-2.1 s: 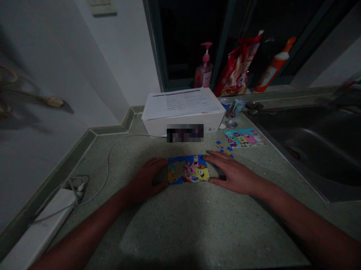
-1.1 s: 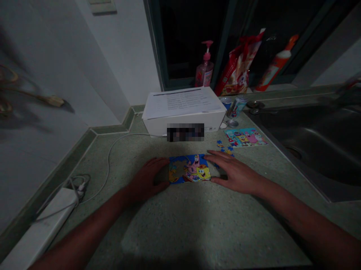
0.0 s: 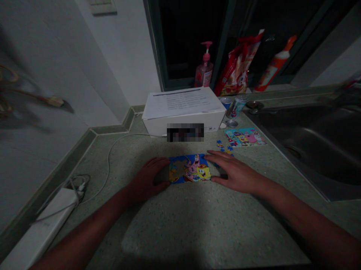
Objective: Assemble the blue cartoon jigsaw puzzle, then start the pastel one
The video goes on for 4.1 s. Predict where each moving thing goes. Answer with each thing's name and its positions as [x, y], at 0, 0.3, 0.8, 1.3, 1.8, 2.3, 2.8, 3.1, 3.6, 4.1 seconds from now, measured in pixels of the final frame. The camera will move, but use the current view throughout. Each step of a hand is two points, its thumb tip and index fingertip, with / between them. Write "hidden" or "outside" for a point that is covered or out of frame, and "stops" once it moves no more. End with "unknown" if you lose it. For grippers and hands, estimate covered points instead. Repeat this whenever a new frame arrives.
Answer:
blue jigsaw piece: hidden [217, 165] [217, 165] [216, 165] [213, 162] [176, 174] stops
left hand: [167, 181]/[171, 162] [165, 180]/[169, 162] [161, 167]/[163, 157] [161, 166]/[165, 161] [165, 169]/[169, 165] [171, 176]/[174, 178] stops
right hand: [213, 177]/[204, 158] [215, 169]/[207, 155] [222, 165]/[217, 163] [222, 167]/[219, 166] [214, 169]/[217, 167] [178, 176]/[181, 175] [182, 181]/[180, 180] [183, 179]/[180, 179] stops

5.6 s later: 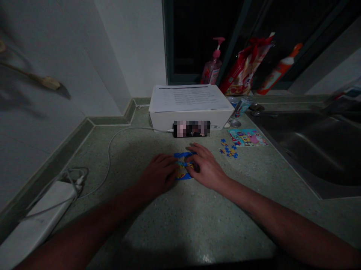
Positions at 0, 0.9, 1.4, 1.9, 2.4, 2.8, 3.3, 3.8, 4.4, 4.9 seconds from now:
left hand: [176, 171]/[180, 170] [175, 171]/[179, 170] [176, 172]/[179, 170] [172, 169]/[178, 159] [172, 170]/[179, 163] [173, 170]/[178, 165] [173, 170]/[178, 167] [174, 170]/[177, 168] stops

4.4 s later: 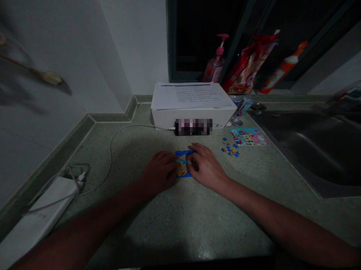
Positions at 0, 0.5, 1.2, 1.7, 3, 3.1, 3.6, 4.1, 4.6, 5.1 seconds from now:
blue jigsaw piece: [225, 140] [225, 140] [225, 140] [225, 140] [225, 140] [225, 140] [225, 140] [225, 137] [225, 138] [203, 158]
left hand: [176, 169]/[181, 168] [176, 170]/[181, 168] [177, 170]/[181, 168] [167, 159]/[170, 159] [163, 154]/[164, 155] [163, 154]/[163, 154] [163, 155]/[164, 155] [164, 155]/[165, 155] [164, 154]/[166, 156] [178, 170]/[182, 168]
right hand: [191, 165]/[187, 161] [191, 164]/[187, 162] [193, 164]/[183, 162] [219, 144]/[212, 138] [249, 150]/[243, 153] [250, 149]/[243, 151] [243, 145]/[233, 141] [227, 139]/[224, 138] [226, 139]/[224, 137] [205, 159]/[202, 160]

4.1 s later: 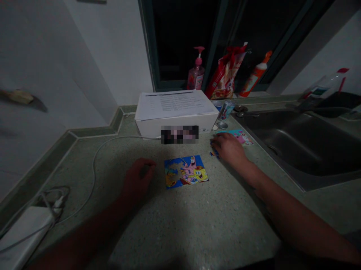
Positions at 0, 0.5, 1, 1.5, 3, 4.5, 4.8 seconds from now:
blue jigsaw piece: [212, 141] [212, 142] [190, 165] [175, 185] stops
left hand: [152, 166]/[153, 166] [152, 165]/[154, 167] [167, 181]/[171, 179] [172, 190]/[176, 189] [169, 186]/[170, 187] [173, 189]/[172, 186] [173, 187]/[170, 187]
right hand: [214, 142]/[212, 142] [214, 143]/[212, 141] [193, 166]/[191, 167] [177, 186]/[175, 187] [178, 187]/[176, 185] [180, 184]/[174, 184] [179, 186]/[174, 183]

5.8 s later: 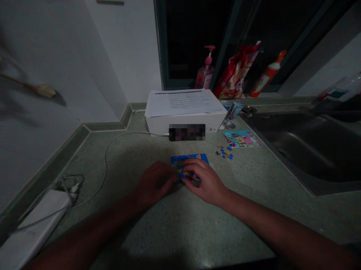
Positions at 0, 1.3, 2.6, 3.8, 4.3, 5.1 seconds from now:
blue jigsaw piece: [182, 175] [177, 162] [179, 161] stops
left hand: [174, 176]/[175, 176] [171, 176]/[176, 175] [162, 162]/[165, 164] stops
right hand: [185, 178]/[181, 174] [182, 163]/[177, 162] [220, 148]/[213, 145] [221, 151]/[216, 151] stops

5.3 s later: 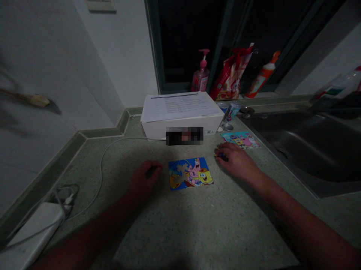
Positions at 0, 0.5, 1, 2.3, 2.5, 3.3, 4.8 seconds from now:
blue and yellow jigsaw piece: [217, 155] [212, 155] [186, 177] [187, 171] [187, 171] [186, 170] [182, 174]
left hand: [159, 168]/[160, 169] [159, 170]/[161, 170] [174, 183]/[177, 182] [171, 180]/[173, 177] [171, 179]/[173, 176] [177, 179]/[178, 178] [179, 178]/[179, 177]
right hand: [218, 156]/[215, 156] [216, 154]/[214, 156] [188, 178]/[189, 177] [196, 170]/[191, 170] [196, 170]/[191, 170] [193, 174]/[186, 173] [189, 177]/[184, 173]

